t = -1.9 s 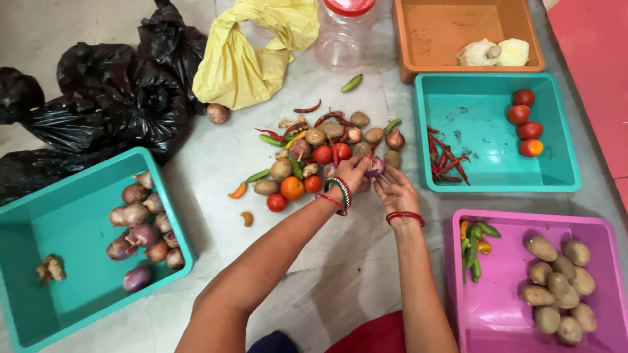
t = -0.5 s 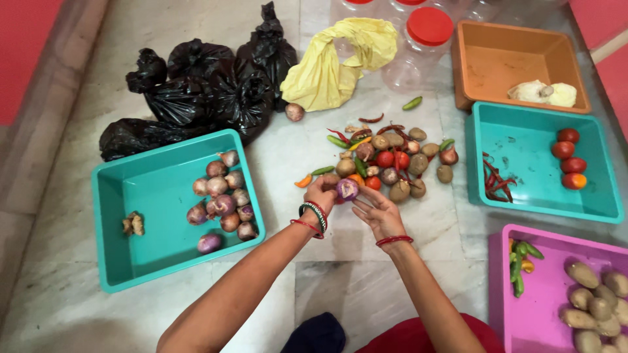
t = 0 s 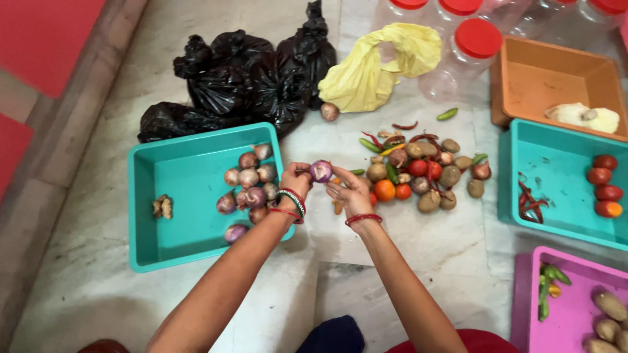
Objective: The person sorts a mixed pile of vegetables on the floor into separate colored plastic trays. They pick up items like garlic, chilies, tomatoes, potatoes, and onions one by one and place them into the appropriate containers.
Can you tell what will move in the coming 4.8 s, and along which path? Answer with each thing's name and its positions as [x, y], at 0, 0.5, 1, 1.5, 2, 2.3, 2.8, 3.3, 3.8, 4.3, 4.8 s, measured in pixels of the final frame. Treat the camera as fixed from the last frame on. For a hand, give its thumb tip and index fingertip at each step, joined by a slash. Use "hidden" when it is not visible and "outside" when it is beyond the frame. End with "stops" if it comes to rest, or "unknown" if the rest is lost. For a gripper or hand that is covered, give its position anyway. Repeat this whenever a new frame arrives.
purple onion: [321, 172] [264, 163] [254, 165] [253, 163] stops
red tomato: [372, 198] [372, 198] [372, 198] [372, 198] [372, 198] [372, 198] [361, 196] [360, 199] [363, 200] [383, 191] [416, 181]
left hand: [309, 174]/[309, 167] [255, 165]/[256, 158] [250, 170]/[250, 158] [265, 169]/[264, 163] [325, 176]/[328, 171] [354, 194]/[357, 189] [354, 202]/[350, 195] [352, 199]/[347, 196] [348, 199]/[352, 192] [365, 193]/[372, 183] [397, 190]/[403, 172]
right hand: [338, 195]/[334, 168] [283, 185]/[275, 159] [269, 187]/[264, 162] [280, 193]/[274, 169] [343, 201]/[337, 177] [371, 217]/[366, 194] [374, 230]/[371, 210] [369, 225]/[367, 203] [373, 224]/[369, 199] [389, 209]/[389, 191] [415, 200]/[420, 180]

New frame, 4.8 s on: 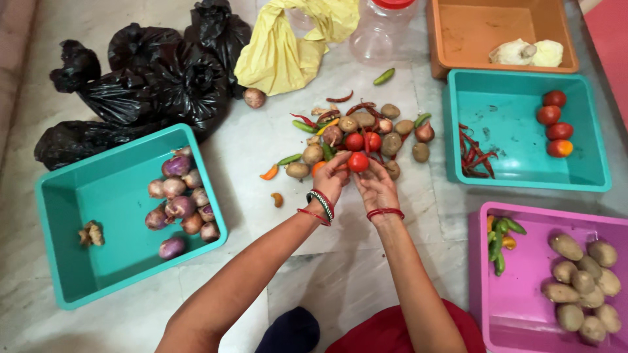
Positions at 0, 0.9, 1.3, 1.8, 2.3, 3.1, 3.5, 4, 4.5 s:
red tomato: [358, 163] [450, 164] [490, 160] [536, 158] [555, 166] stops
left hand: [346, 173]/[351, 153] [433, 176]/[439, 151] [472, 155]/[479, 154] [468, 150]/[473, 153] [468, 148]/[472, 150] [417, 159]/[418, 154] [356, 172]/[361, 164] [359, 192]/[357, 173] [361, 193]/[362, 180]
right hand: [364, 181]/[368, 159] [452, 168]/[460, 165] [496, 162]/[501, 159] [527, 159]/[550, 149] [566, 170]/[566, 157] [481, 145]/[474, 136] [392, 178]/[386, 169] [377, 200]/[383, 184] [380, 196]/[379, 183]

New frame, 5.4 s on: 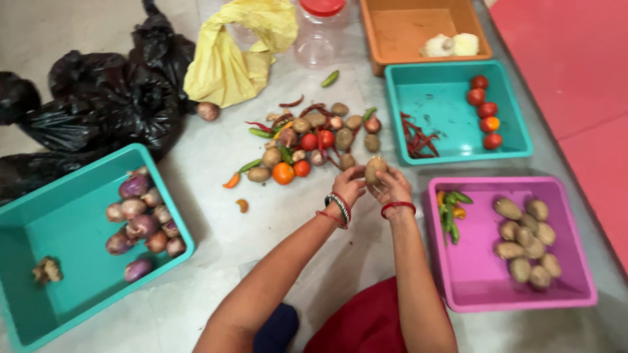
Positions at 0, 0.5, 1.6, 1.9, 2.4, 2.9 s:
brown potato: [375, 171] hidden hidden hidden [519, 202] [519, 202]
left hand: [364, 183]/[364, 167] [494, 181]/[468, 163] [502, 212]/[483, 206] [491, 191]/[484, 190] [384, 185]/[380, 171] [295, 199]/[296, 186]
right hand: [378, 174]/[383, 165] [461, 178]/[455, 165] [536, 194]/[541, 195] [505, 183]/[510, 177] [374, 170]/[376, 162] [294, 178]/[287, 169]

